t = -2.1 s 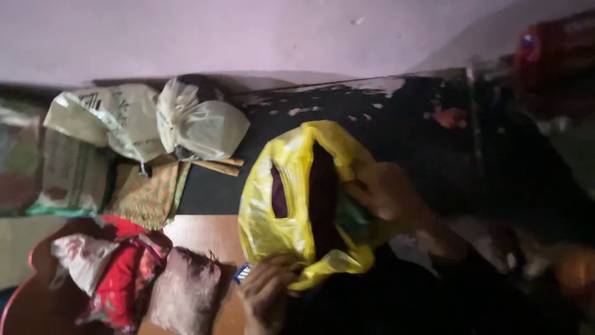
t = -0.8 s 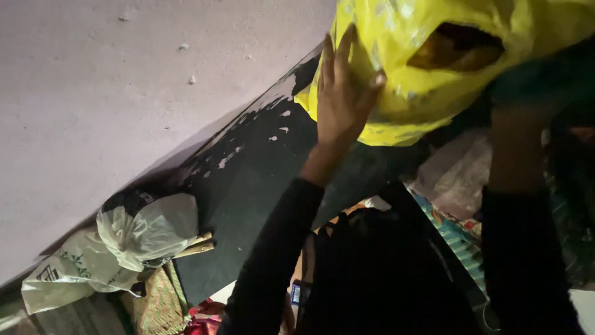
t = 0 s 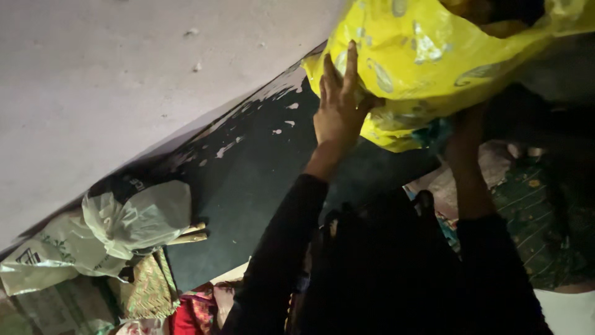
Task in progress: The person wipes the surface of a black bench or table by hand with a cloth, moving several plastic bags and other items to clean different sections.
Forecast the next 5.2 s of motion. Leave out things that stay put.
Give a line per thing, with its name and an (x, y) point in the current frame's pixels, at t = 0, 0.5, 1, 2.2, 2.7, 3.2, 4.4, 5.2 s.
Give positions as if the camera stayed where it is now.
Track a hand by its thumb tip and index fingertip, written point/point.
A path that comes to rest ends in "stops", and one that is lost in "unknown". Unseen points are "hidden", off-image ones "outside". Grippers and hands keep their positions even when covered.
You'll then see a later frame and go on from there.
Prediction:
yellow paisley plastic bag: (428, 61) (405, 50) (359, 91) stops
teal cleaning cloth: (435, 135) (431, 138) (434, 139) (263, 151) (202, 178) (172, 220) (178, 300) (151, 263)
left hand: (381, 103)/(349, 48) (365, 118)/(329, 84) (409, 297)/(419, 274) outside/(315, 307) (298, 331)/(312, 299) (297, 317)/(307, 284) (285, 310)/(294, 278) (280, 306)/(286, 277)
right hand: (446, 112)/(476, 97) (464, 128)/(505, 115) (446, 147)/(493, 134) (309, 131)/(317, 118) (286, 145)/(268, 132) (231, 192)/(237, 180) (231, 258)/(221, 270) (222, 213)/(206, 207)

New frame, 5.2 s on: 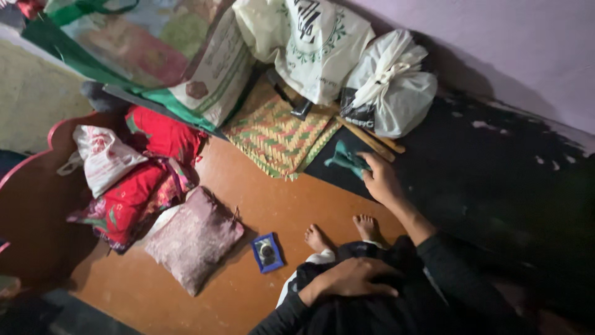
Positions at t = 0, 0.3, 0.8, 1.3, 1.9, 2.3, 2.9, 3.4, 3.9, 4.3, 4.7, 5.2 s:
teal cleaning cloth: (348, 159) (349, 149) (315, 158) stops
knotted white plastic bag: (390, 86) (390, 86) (416, 95) (464, 101) outside outside (570, 168) (511, 207) stops
cream plastic bag with green and black logo: (305, 45) (305, 45) (305, 45) (305, 45) (305, 45) (305, 45) (305, 45) (305, 45) (301, 51) (311, 46) (441, 82) (523, 156)
left hand: (395, 297)/(401, 276) (389, 297)/(394, 278) (379, 286)/(382, 270) (388, 285)/(383, 273) (408, 289)/(412, 274) (414, 294)/(416, 277) (417, 271)/(419, 256) (321, 196)/(319, 187) (305, 191)/(302, 183) (299, 182)/(298, 174) (312, 174)/(312, 168) (354, 186)/(354, 180)
right hand: (363, 171)/(359, 154) (361, 163)/(361, 148) (374, 130)/(384, 86) (435, 104)/(439, 87) (528, 186)/outside (524, 205)/(565, 178) (524, 197)/(546, 181) (368, 162)/(367, 148) (342, 87)/(385, 68) (341, 72)/(357, 58) (475, 117)/(495, 100) (539, 194)/outside

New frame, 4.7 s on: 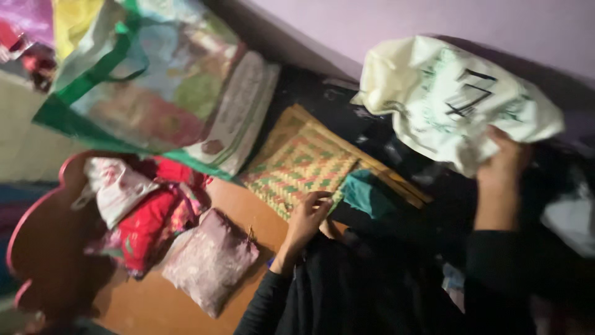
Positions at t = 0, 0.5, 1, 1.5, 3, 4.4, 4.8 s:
cream plastic bag with green and black logo: (456, 102) (539, 164) (550, 144) (508, 168) stops
pair of woven hand fans: (299, 166) (299, 166) (302, 161) (292, 157) (366, 170) (442, 140) (442, 140)
colourful tote bag with green trim: (163, 88) (163, 88) (163, 88) (163, 88) (163, 88) (277, 147) (265, 156)
left hand: (330, 202)/(329, 194) (373, 209)/(371, 202) (344, 212)/(341, 204) (282, 201)/(268, 198) (180, 161)/(157, 159) (221, 205)/(224, 212) (138, 186)/(156, 195)
right hand: (489, 132)/(507, 113) (555, 201)/outside (490, 162)/(520, 123) (390, 191)/(394, 168) (371, 211)/(370, 202) (343, 114)/(348, 109) (379, 138)/(392, 134)

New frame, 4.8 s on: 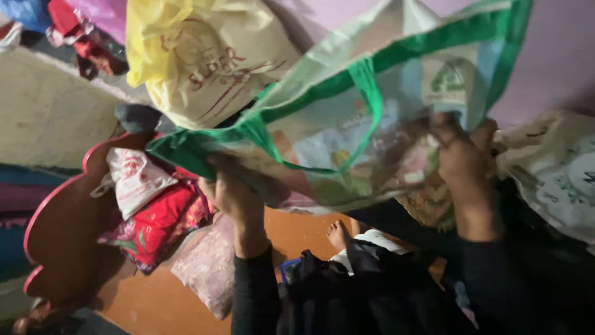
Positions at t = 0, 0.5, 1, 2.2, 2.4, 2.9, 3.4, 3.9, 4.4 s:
colourful tote bag with green trim: (349, 126) (370, 122) (505, 173) (556, 178) (590, 192) outside outside outside outside
left hand: (216, 159)/(231, 168) (301, 146)/(302, 148) (387, 178)/(393, 178) (478, 215)/(486, 194) (511, 215)/(502, 198) (513, 174)/(498, 173) (558, 169)/(538, 152) outside/(570, 157) outside
right hand: (445, 118)/(456, 116) (426, 150)/(428, 145) outside/(592, 227) (556, 253)/outside (583, 262)/outside (571, 235)/outside outside outside outside

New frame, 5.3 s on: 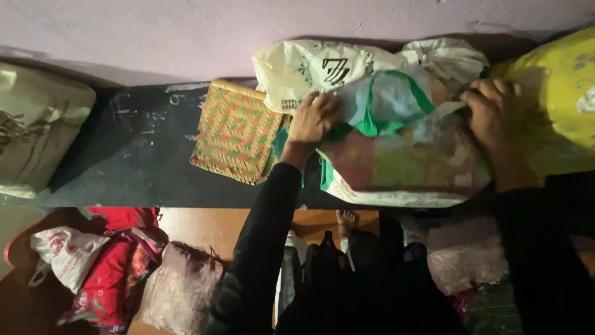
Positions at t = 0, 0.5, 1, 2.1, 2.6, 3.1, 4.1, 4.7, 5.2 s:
colourful tote bag with green trim: (402, 140) (407, 145) (411, 132) (376, 253) (376, 253) hidden hidden hidden hidden
pale yellow bag with red SUPER print: (42, 126) (42, 126) (42, 126) (42, 126) (42, 126) (42, 126) outside outside outside
left hand: (333, 119)/(341, 112) (376, 152)/(362, 120) (364, 129)/(352, 102) (313, 264)/(293, 243) (253, 279)/(234, 265) (191, 264)/(172, 249) outside outside outside
right hand: (468, 101)/(466, 101) (393, 164)/(422, 126) (395, 137)/(421, 98) (295, 271)/(294, 237) (238, 290)/(234, 263) (172, 270)/(171, 246) (26, 128)/(5, 94) (99, 93)/(103, 81) (149, 142)/(149, 128)

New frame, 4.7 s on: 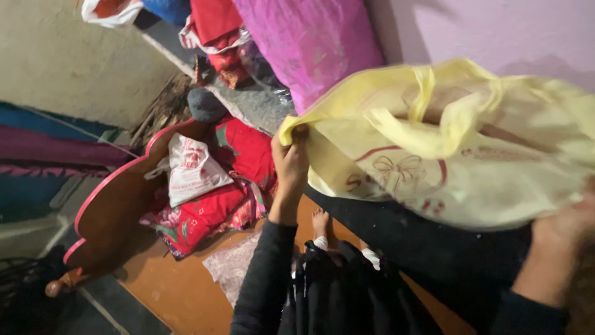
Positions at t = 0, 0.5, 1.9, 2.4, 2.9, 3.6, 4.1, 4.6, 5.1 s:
teal cleaning cloth: outside outside outside outside outside outside outside (533, 302) outside
pair of woven hand fans: (578, 288) (578, 288) (578, 288) (575, 286) (460, 185) (393, 138) (462, 170) (451, 186) (451, 186)
pale yellow bag with red SUPER print: (442, 149) (410, 209) (435, 200) (423, 178) (361, 140) (204, 88) (364, 150) (552, 268) outside
left hand: (305, 123)/(309, 125) (331, 153)/(320, 155) (398, 202)/(395, 193) (411, 226)/(412, 223) (332, 209)/(332, 216) (185, 178)/(184, 174) (335, 214)/(338, 199) (552, 289)/(557, 288) outside
right hand: (594, 177)/(579, 151) (521, 217)/(542, 210) (510, 277)/(556, 272) (533, 308)/(567, 307) (399, 221)/(428, 195) (467, 195)/(474, 178) (441, 174)/(477, 142) outside outside

